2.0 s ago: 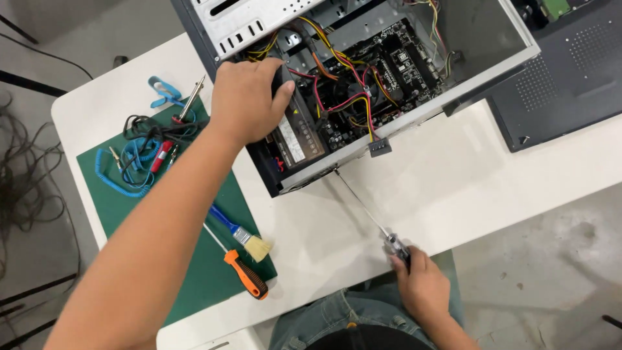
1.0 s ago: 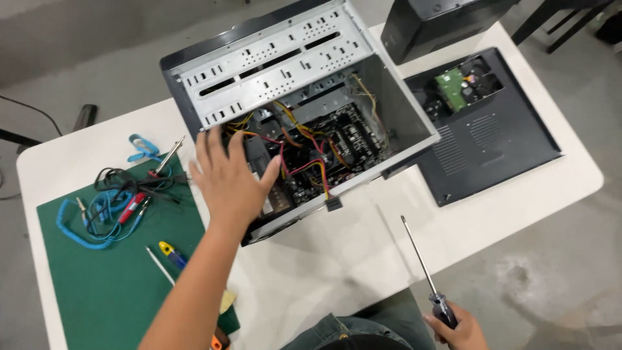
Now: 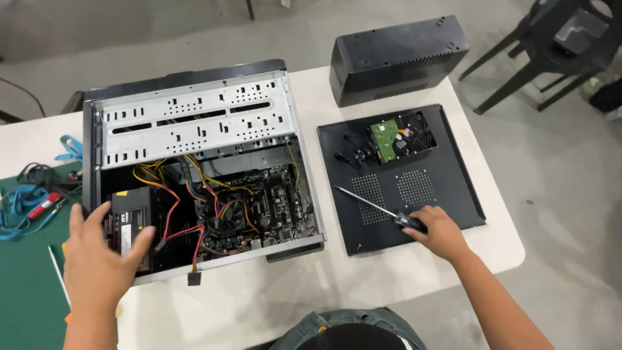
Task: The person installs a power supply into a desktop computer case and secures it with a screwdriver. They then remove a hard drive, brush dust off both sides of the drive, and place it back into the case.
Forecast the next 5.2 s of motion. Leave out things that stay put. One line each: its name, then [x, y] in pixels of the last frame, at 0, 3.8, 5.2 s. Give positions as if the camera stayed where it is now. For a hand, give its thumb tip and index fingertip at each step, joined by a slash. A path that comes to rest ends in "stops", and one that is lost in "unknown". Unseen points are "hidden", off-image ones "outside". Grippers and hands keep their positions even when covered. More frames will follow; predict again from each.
black-handled screwdriver: [387, 212] [402, 226] [402, 226]
hard drive: [402, 137] [403, 147] [260, 284]
right hand: [406, 231]/[411, 216] [416, 171]/[411, 159] [275, 301]/[271, 302]

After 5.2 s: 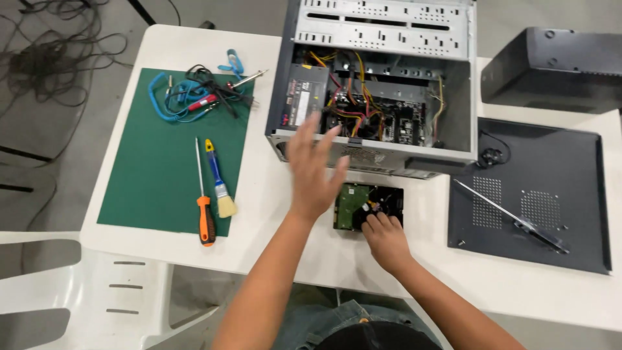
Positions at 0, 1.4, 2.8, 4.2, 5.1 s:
blue and yellow paintbrush: [219, 180] [385, 214] [384, 214] [397, 210] [387, 213]
left hand: [341, 157]/[335, 130] [344, 239]/[353, 181] [348, 233]/[355, 188] stops
right hand: [372, 231]/[368, 230] [361, 202]/[360, 202] [369, 228]/[365, 221] [389, 230]/[390, 220] [392, 228]/[397, 223]

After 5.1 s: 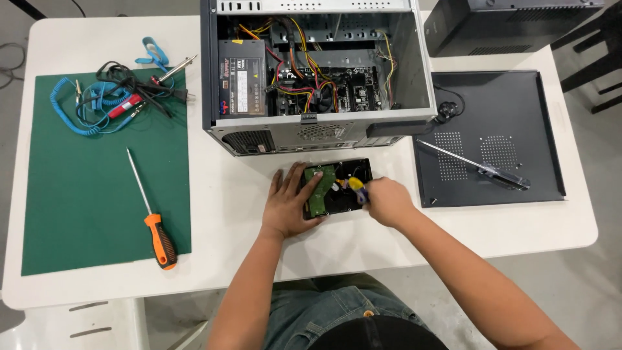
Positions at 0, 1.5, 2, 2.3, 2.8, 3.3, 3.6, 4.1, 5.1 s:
hard drive: [337, 188] [340, 191] [339, 192] [337, 192] [341, 189] [338, 189] [337, 189] [341, 193] [359, 227]
blue and yellow paintbrush: [360, 192] [337, 188] [334, 192] [357, 180] [366, 161] [370, 175] [356, 190] [360, 196] [458, 199]
left hand: [325, 221]/[322, 173] [323, 224]/[302, 165] [323, 223]/[302, 164] [324, 223]/[302, 164] [323, 222]/[300, 164] [324, 223]/[301, 165] [322, 223]/[302, 166] [342, 228]/[334, 167] [363, 271]/[360, 184]
right hand: [368, 207]/[372, 200] [316, 187]/[313, 181] [324, 200]/[322, 191] [340, 183]/[339, 176] [358, 166]/[357, 161] [359, 179]/[364, 179] [342, 207]/[338, 201] [344, 212]/[341, 206] [388, 221]/[386, 219]

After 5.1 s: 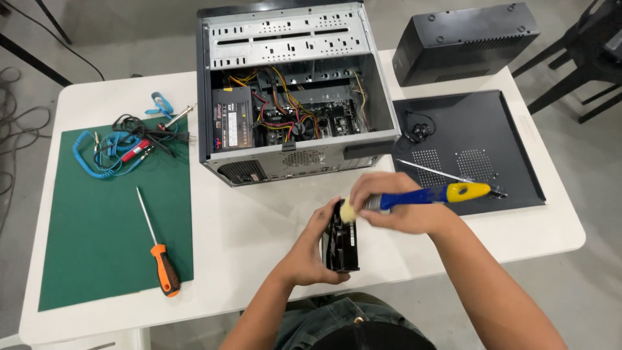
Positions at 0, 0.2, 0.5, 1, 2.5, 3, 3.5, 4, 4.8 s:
hard drive: [341, 236] [336, 233] [338, 238] [325, 244] [317, 239] [304, 215] [299, 219] stops
blue and yellow paintbrush: [413, 198] [413, 218] [422, 170] [440, 214] [445, 225] [427, 308] [382, 306] [392, 306] [403, 303]
left hand: [347, 277]/[339, 198] [344, 272]/[331, 195] [299, 233]/[333, 219] [296, 227]/[324, 218] [289, 227]/[313, 214] [273, 209]/[292, 195] [268, 213]/[286, 197] stops
right hand: [357, 223]/[356, 222] [354, 245]/[354, 242] [360, 183]/[357, 186] [370, 221]/[355, 215] [367, 223]/[370, 228] [355, 260]/[347, 258] [340, 263]/[345, 259] [351, 258]/[354, 238] [355, 258]/[345, 252]

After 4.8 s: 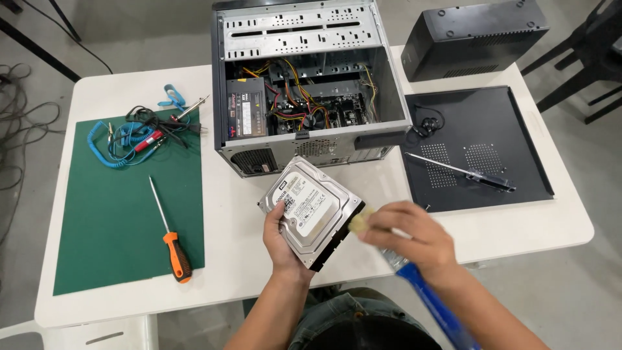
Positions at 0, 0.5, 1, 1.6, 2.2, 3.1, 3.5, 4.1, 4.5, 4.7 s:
hard drive: [311, 213] [326, 209] [322, 229] [329, 234] [325, 237] [337, 212] [345, 218] [345, 214] [338, 218] [325, 211]
blue and yellow paintbrush: [420, 285] [416, 290] [443, 242] [389, 335] [442, 263] [387, 229] [409, 216] [368, 253] [390, 236] [424, 206]
left hand: [283, 204]/[297, 191] [265, 210]/[334, 182] [304, 198]/[343, 201] [331, 198]/[335, 216] [319, 208]/[322, 229] [298, 190]/[313, 208] [306, 192]/[322, 206] [308, 189]/[325, 209] [301, 188]/[317, 202] [284, 186]/[304, 196]
right hand: [372, 242]/[361, 236] [377, 255]/[377, 240] [356, 229]/[351, 218] [341, 314]/[333, 312] [355, 226]/[354, 216] [363, 203]/[365, 204] [365, 185]/[362, 185] [327, 235]/[330, 238] [350, 242]/[353, 230] [361, 198]/[359, 190]

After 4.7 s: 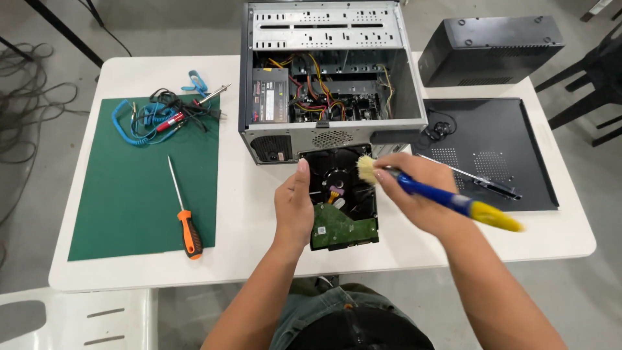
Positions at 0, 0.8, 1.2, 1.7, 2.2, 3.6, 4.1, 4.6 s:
hard drive: [338, 198] [329, 170] [313, 164] [306, 159] [312, 165] [314, 183] [320, 190] [311, 188]
blue and yellow paintbrush: [437, 195] [446, 257] [420, 253] [401, 248] [375, 254] [345, 273] [401, 228] [393, 244]
left hand: [301, 171]/[318, 184] [301, 155]/[318, 158] [282, 149]/[299, 154] [279, 145]/[293, 149] [282, 147]/[299, 153] [276, 156]/[299, 168] [283, 174]/[302, 172] [279, 172]/[297, 171]
right hand: [376, 185]/[375, 178] [378, 201]/[393, 200] [359, 199]/[371, 193] [353, 194]/[360, 193] [339, 206]/[344, 203] [294, 238]/[286, 237] [340, 203]/[335, 196] [333, 212]/[331, 209]

